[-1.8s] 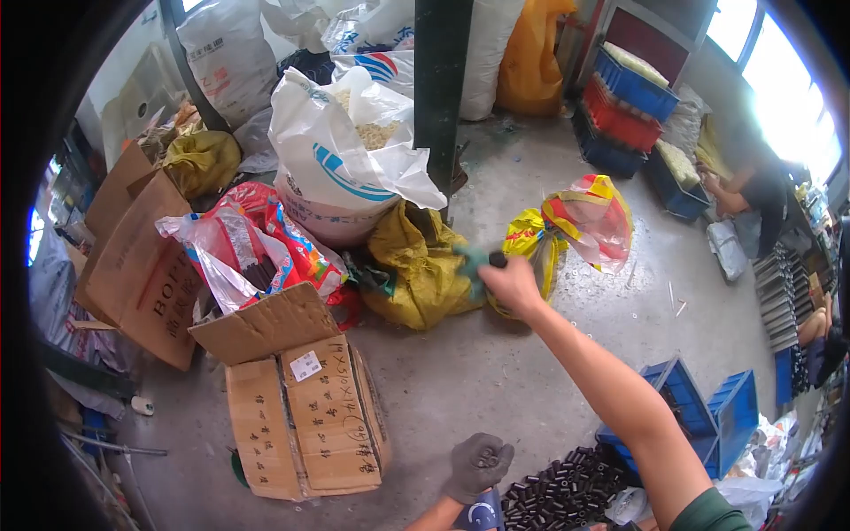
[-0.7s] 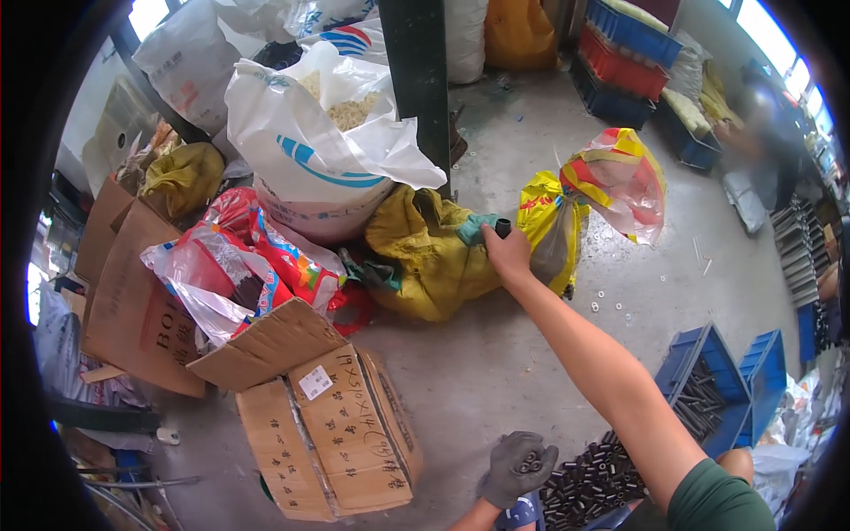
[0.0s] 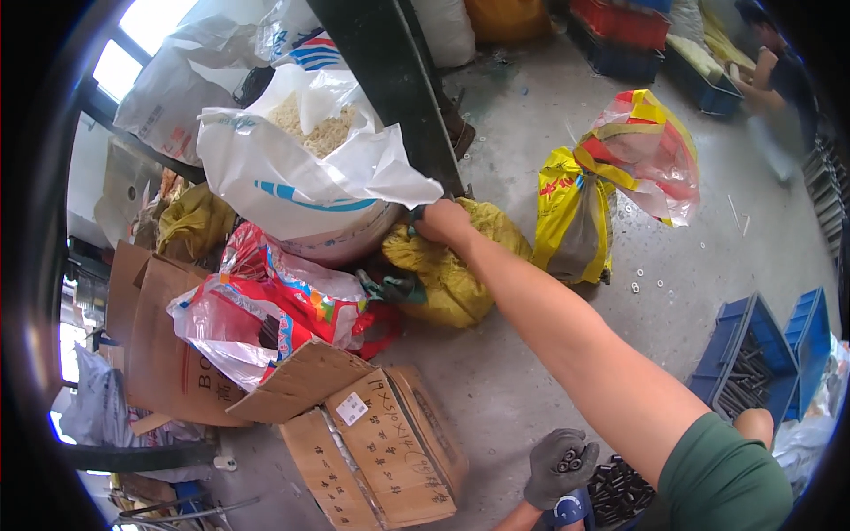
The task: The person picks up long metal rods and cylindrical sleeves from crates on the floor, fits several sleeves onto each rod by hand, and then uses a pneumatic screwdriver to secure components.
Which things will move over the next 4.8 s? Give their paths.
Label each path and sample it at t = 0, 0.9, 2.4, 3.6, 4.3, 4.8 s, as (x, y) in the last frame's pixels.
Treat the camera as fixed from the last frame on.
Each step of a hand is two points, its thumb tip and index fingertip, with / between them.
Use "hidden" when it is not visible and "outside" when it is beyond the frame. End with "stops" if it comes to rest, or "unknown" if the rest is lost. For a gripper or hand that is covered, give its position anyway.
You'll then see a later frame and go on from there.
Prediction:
green work glove: (416, 219) (447, 205) stops
left hand: (595, 450)/(582, 447) (598, 447)/(585, 450) (610, 464)/(596, 467) (597, 457)/(589, 455) (578, 446)/(573, 445) (579, 443)/(576, 442)
right hand: (416, 226)/(427, 216) (457, 196)/(470, 174) (538, 355)/(523, 326) (515, 346)/(524, 304) (604, 331)/(620, 291) (589, 334)/(607, 295)

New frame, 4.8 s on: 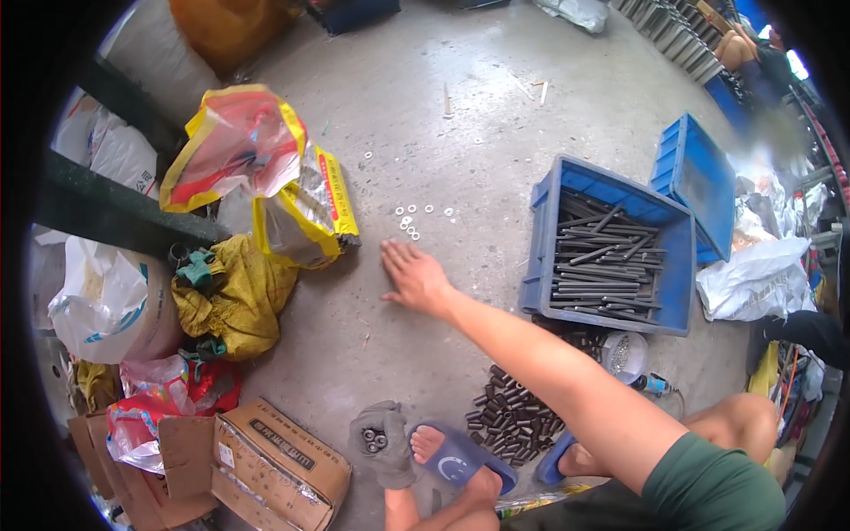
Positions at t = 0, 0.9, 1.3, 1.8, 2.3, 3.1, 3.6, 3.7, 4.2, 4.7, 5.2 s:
blue pneumatic screwdriver: (651, 385) (651, 385) (651, 383) (713, 351) (595, 383) (577, 377) (591, 404) (595, 394) (581, 373) (580, 396) (604, 402)
bundle of black rods: (373, 439) (454, 413) (469, 410) (474, 372) (495, 398) (499, 385) (495, 394) (496, 388) (494, 384) (483, 390) (480, 388)
left hand: (395, 416)/(389, 417) (466, 380)/(460, 384) (479, 382)/(474, 383) (486, 346)/(476, 354) (518, 369)/(501, 371) (527, 358)/(515, 349) (521, 369)/(503, 370) (525, 366)/(506, 367) (523, 361)/(504, 359) (530, 360)/(520, 352) (535, 350)/(523, 341)
right hand: (379, 299)/(381, 252) (654, 370)/(656, 372) (654, 374)/(641, 378) (681, 333)/(677, 313) (526, 383)/(524, 342) (517, 369)/(522, 342) (525, 400)/(527, 362) (529, 392)/(533, 357) (521, 373)/(527, 346) (517, 396)/(512, 349) (553, 384)/(560, 351)

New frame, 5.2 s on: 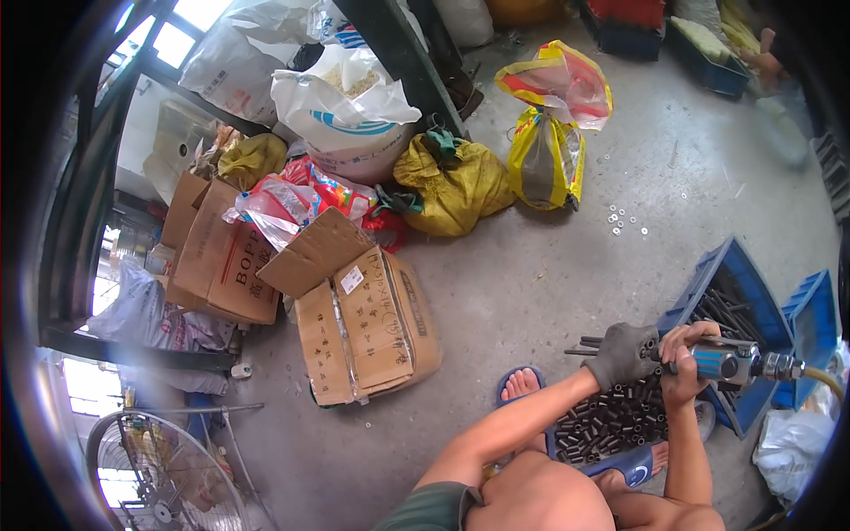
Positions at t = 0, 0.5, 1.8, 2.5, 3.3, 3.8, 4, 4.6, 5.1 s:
blue pneumatic screwdriver: (713, 362) (713, 369) (653, 515) (649, 506) (653, 505) (671, 494) (665, 485) stops
bundle of black rods: (614, 349) (612, 363) (468, 247) (500, 253) (473, 237) (474, 249) stops
left hand: (655, 357)/(652, 344) (655, 372)/(655, 357) (481, 255)/(464, 228) (489, 270)/(479, 249) (461, 256)/(443, 245) (512, 292)/(500, 268) (541, 303)/(541, 284) (646, 391)/(652, 375) (647, 348)/(643, 338)
right hand: (681, 349)/(694, 331) (682, 354)/(691, 332) (585, 490)/(581, 491) (599, 492)/(595, 495) (615, 505)/(611, 511) (659, 508)/(658, 516) (721, 420)/(725, 426) (705, 316)/(709, 306) (713, 324)/(721, 311)

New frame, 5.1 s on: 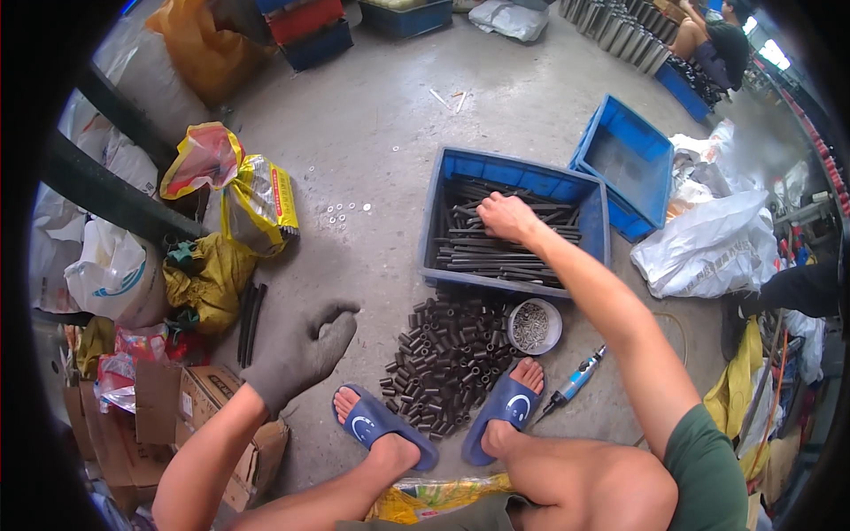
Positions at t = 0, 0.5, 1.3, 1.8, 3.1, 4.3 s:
bundle of black rods: (481, 212) (466, 236) (322, 329) (360, 319) (348, 347) (342, 336)
left hand: (352, 324)/(356, 314) (473, 278)/(460, 230) (339, 320)/(343, 310) (380, 310)/(381, 300) (359, 332)/(353, 322) (353, 323)/(350, 316)
right hand: (489, 232)/(487, 215) (453, 266)/(458, 241) (440, 306)/(440, 300) (439, 323)/(431, 317) (431, 329)/(420, 324) (421, 343)/(417, 334)

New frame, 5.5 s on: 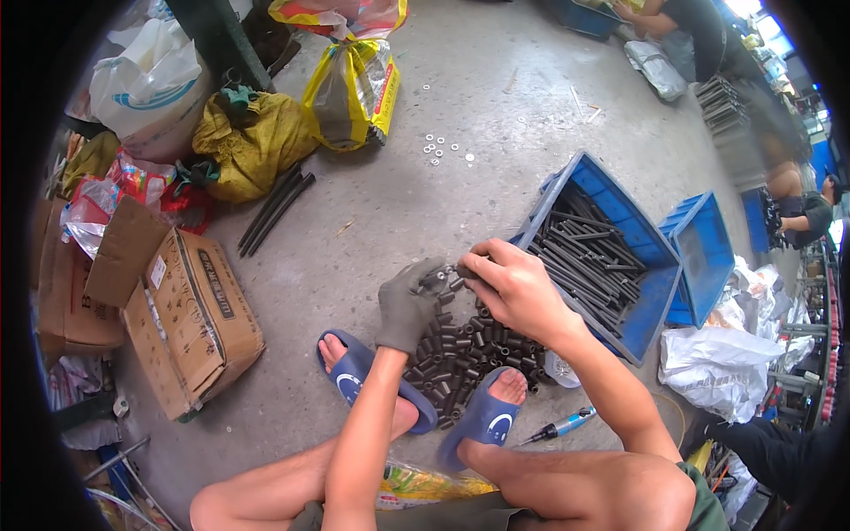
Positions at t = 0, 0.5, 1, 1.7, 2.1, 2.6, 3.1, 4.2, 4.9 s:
bundle of black rods: (433, 280) (435, 272) (437, 282) (445, 282) (444, 285) (444, 286) (407, 280) (424, 298) (386, 292)
handful of black sleeves: (469, 268) (469, 257) (473, 271) (467, 274) (465, 271) (464, 273) (418, 268) hidden hidden
left hand: (447, 286)/(444, 261) (444, 278)/(445, 258) (447, 289)/(447, 264) (453, 291)/(455, 265) (448, 291)/(454, 264) (447, 292)/(452, 267) (428, 288)/(423, 266) (437, 298)/(439, 276) (411, 294)/(406, 290)
right hand: (474, 287)/(465, 265) (470, 264)/(466, 245) (480, 279)/(471, 258) (478, 283)/(467, 266) (478, 281)/(471, 265) (470, 284)/(461, 267) (461, 276)/(459, 263) (451, 303)/(439, 282) (410, 297)/(413, 287)

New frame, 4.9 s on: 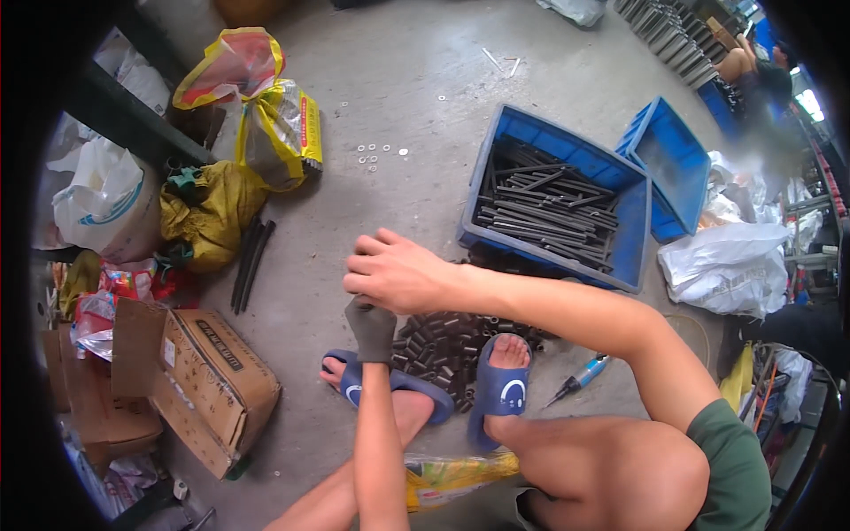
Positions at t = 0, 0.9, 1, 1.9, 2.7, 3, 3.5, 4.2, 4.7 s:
bundle of black rods: (364, 301) (357, 308) (364, 304) (365, 306) (403, 294) (407, 293) (405, 296) (397, 292) (396, 294)
handful of black sleeves: hidden (357, 306) (364, 302) (365, 304) (402, 292) (406, 290) (404, 297) (396, 288) (394, 291)
left hand: (388, 295)/(382, 293) (387, 277)/(375, 281) (387, 275)/(377, 281) (384, 280)/(378, 293) (420, 281)/(405, 285) (423, 283)/(408, 283) (423, 278)/(409, 275) (418, 278)/(402, 283) (415, 281)/(400, 281)
right hand: (373, 298)/(372, 288) (565, 301)/(565, 290) (567, 305)/(567, 292) (556, 290)/(551, 288) (412, 306)/(403, 293) (416, 303)/(402, 292) (398, 298)/(390, 287) (393, 306)/(383, 298) (403, 310)/(388, 301)

